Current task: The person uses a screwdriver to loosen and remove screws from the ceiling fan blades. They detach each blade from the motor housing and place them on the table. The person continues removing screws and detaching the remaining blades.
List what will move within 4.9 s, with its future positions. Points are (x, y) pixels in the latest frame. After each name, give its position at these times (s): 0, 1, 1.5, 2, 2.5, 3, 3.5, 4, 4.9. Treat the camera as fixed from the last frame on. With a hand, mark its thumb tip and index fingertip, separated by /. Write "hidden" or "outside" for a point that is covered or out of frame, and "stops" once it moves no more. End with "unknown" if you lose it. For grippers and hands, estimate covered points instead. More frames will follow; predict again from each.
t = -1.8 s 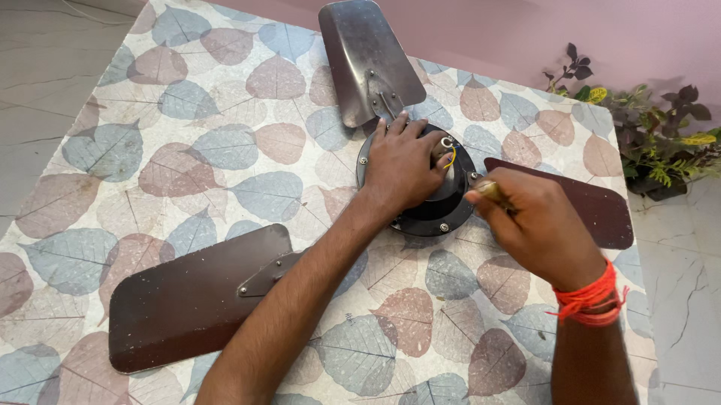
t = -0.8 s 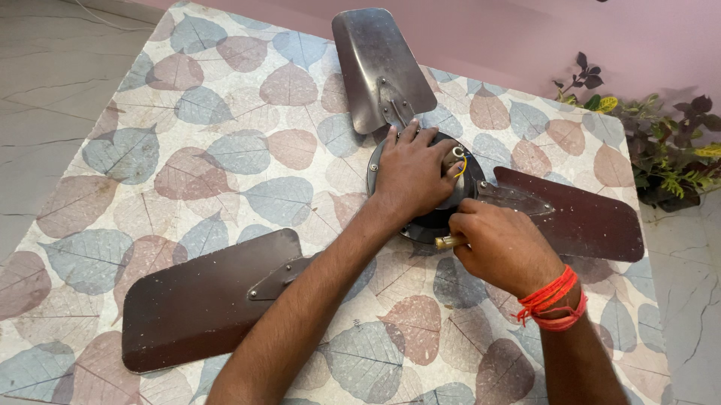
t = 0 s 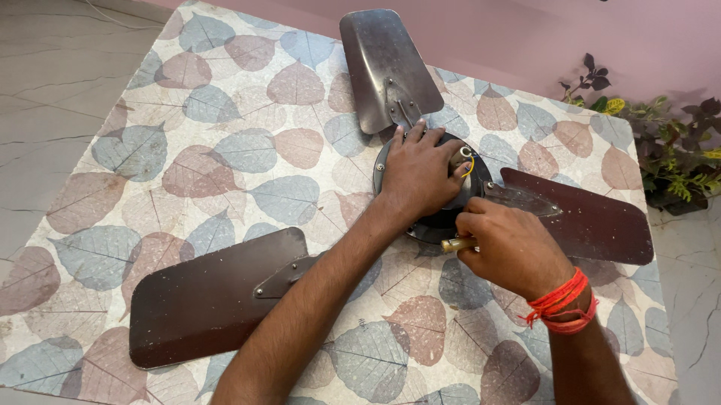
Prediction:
yellow-handled screwdriver: (455, 244) (416, 274) (346, 270) (332, 254) (332, 251) (348, 240) (614, 187) (623, 179) (551, 195)
left hand: (464, 167)/(456, 141) (470, 157)/(466, 101) (363, 51)/outside (388, 62)/(368, 12) (399, 110)/(372, 68) (403, 123)/(372, 77) (458, 154)/(444, 113) (485, 195)/(456, 125) (480, 204)/(458, 141)
right hand: (461, 247)/(468, 238) (412, 270)/(419, 264) (344, 276)/(345, 265) (330, 260)/(330, 250) (332, 260)/(328, 250) (326, 253)/(339, 243) (630, 181)/(577, 211) (621, 157)/(630, 175) (541, 194)/(550, 192)

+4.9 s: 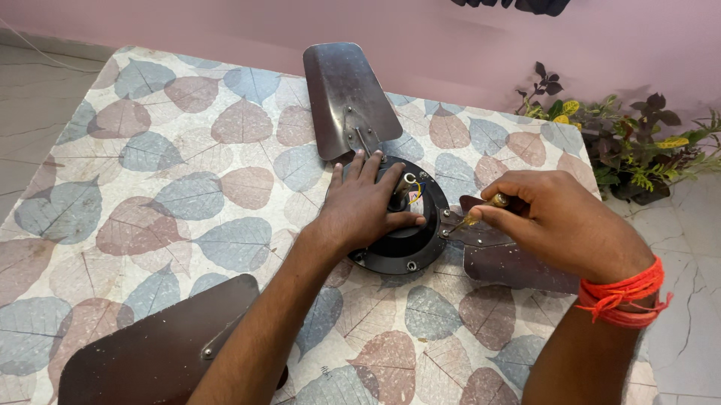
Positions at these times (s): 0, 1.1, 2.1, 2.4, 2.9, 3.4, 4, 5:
yellow-handled screwdriver: (482, 211) (474, 213) (483, 221) (493, 216) (541, 245) (454, 251) (429, 240) (426, 238)
left hand: (425, 224)/(399, 164) (423, 243)/(397, 164) (425, 240)/(398, 165) (421, 242)/(400, 165) (404, 249)/(402, 172) (385, 238)/(395, 174) (380, 238)/(397, 173) (426, 217)/(391, 162)
right hand: (470, 212)/(482, 208) (464, 213)/(474, 205) (489, 227)/(481, 216) (500, 222)/(506, 218) (548, 255)/(570, 248) (453, 249)/(464, 245) (422, 238)/(432, 233) (412, 240)/(420, 228)

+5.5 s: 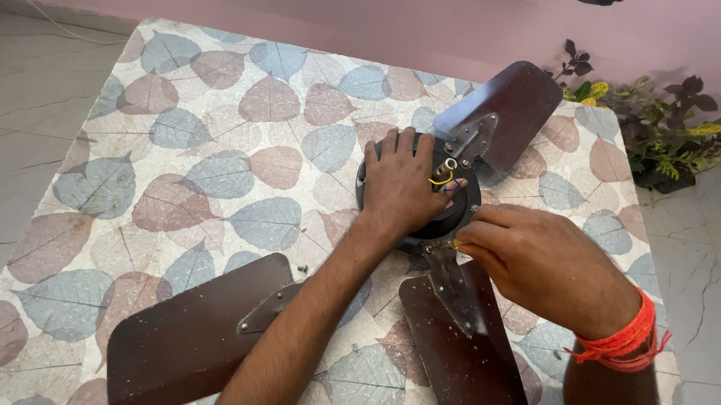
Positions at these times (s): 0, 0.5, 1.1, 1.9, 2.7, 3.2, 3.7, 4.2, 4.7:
yellow-handled screwdriver: (455, 243) (452, 246) (448, 245) (443, 245) (453, 245) (446, 248) (453, 243) (450, 247) (443, 229)
right hand: (460, 257)/(458, 239) (451, 245)/(458, 236) (448, 246)/(456, 234) (441, 245)/(446, 232) (448, 238)/(460, 227) (447, 243)/(457, 232) (441, 252)/(459, 239) (449, 255)/(454, 236) (425, 214)/(417, 223)

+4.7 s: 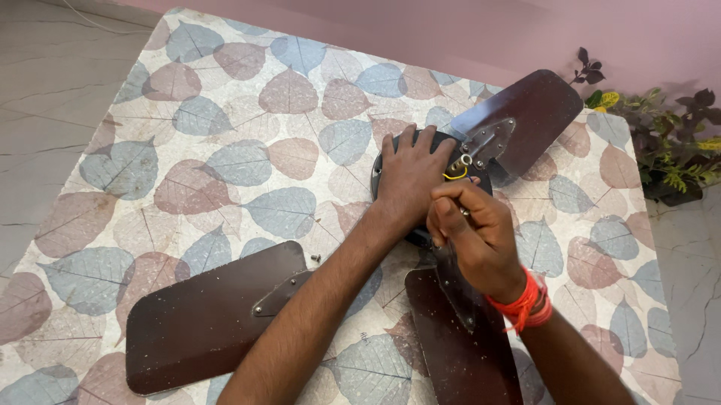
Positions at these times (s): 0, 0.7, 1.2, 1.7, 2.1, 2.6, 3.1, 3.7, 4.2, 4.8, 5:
yellow-handled screwdriver: (460, 216) (468, 222) (473, 226) (470, 220) (464, 231) (464, 231) (468, 230) (464, 238) (473, 233) (470, 231) (471, 226)
right hand: (443, 201)/(434, 210) (477, 218)/(487, 241) (461, 218)/(477, 205) (472, 230)/(473, 208) (461, 228)/(468, 202) (466, 231)/(469, 209) (471, 228)/(481, 220) (462, 240)/(470, 217) (465, 243)/(471, 225) (459, 245)/(475, 225) (457, 242)/(484, 227)

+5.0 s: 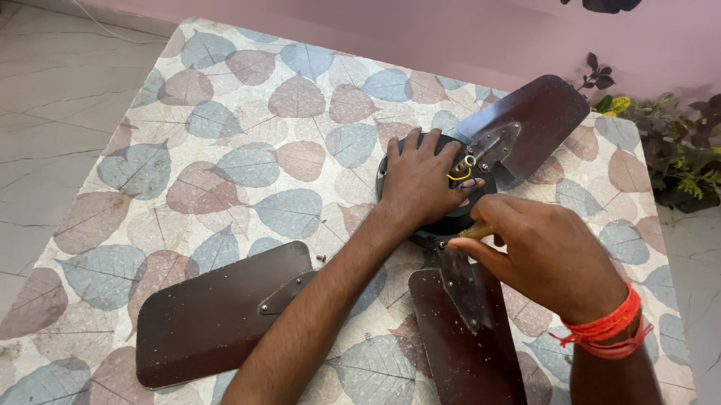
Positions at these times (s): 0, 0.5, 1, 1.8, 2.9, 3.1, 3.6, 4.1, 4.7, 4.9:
yellow-handled screwdriver: (474, 233) (473, 230) (467, 237) (476, 233) (502, 228) (503, 227) (502, 229) (503, 234) (507, 235) (514, 249)
right hand: (460, 248)/(488, 235) (462, 230)/(492, 222) (469, 230)/(497, 234) (474, 220)/(512, 242) (499, 214)/(543, 248) (500, 212)/(544, 246) (506, 226)/(532, 231) (501, 242)/(507, 226) (517, 239)/(533, 242) (519, 229)/(545, 249)

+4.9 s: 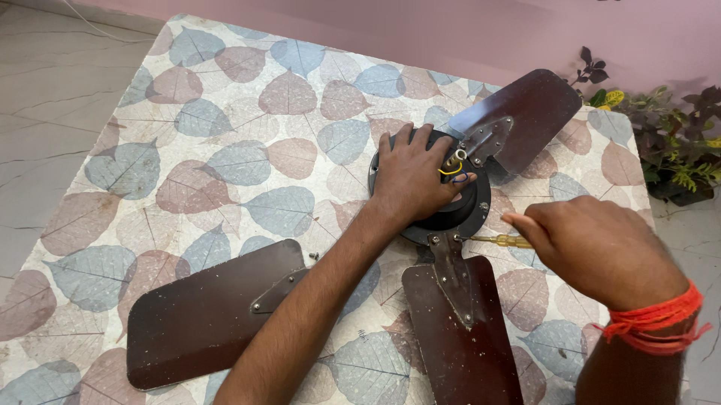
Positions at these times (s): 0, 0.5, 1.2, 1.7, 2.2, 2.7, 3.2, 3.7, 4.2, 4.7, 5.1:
yellow-handled screwdriver: (507, 240) (489, 233) (493, 230) (488, 232) (476, 237) (473, 238) (482, 226) (478, 230) (479, 230) (485, 231) (480, 235)
right hand: (511, 220)/(538, 239) (482, 226)/(507, 228) (477, 231)/(487, 215) (478, 235)/(485, 223) (472, 241)/(477, 231) (469, 249)/(473, 232) (453, 239)/(485, 222) (475, 215)/(483, 204) (476, 226)/(480, 197) (486, 232)/(490, 208) (476, 227)/(484, 214)

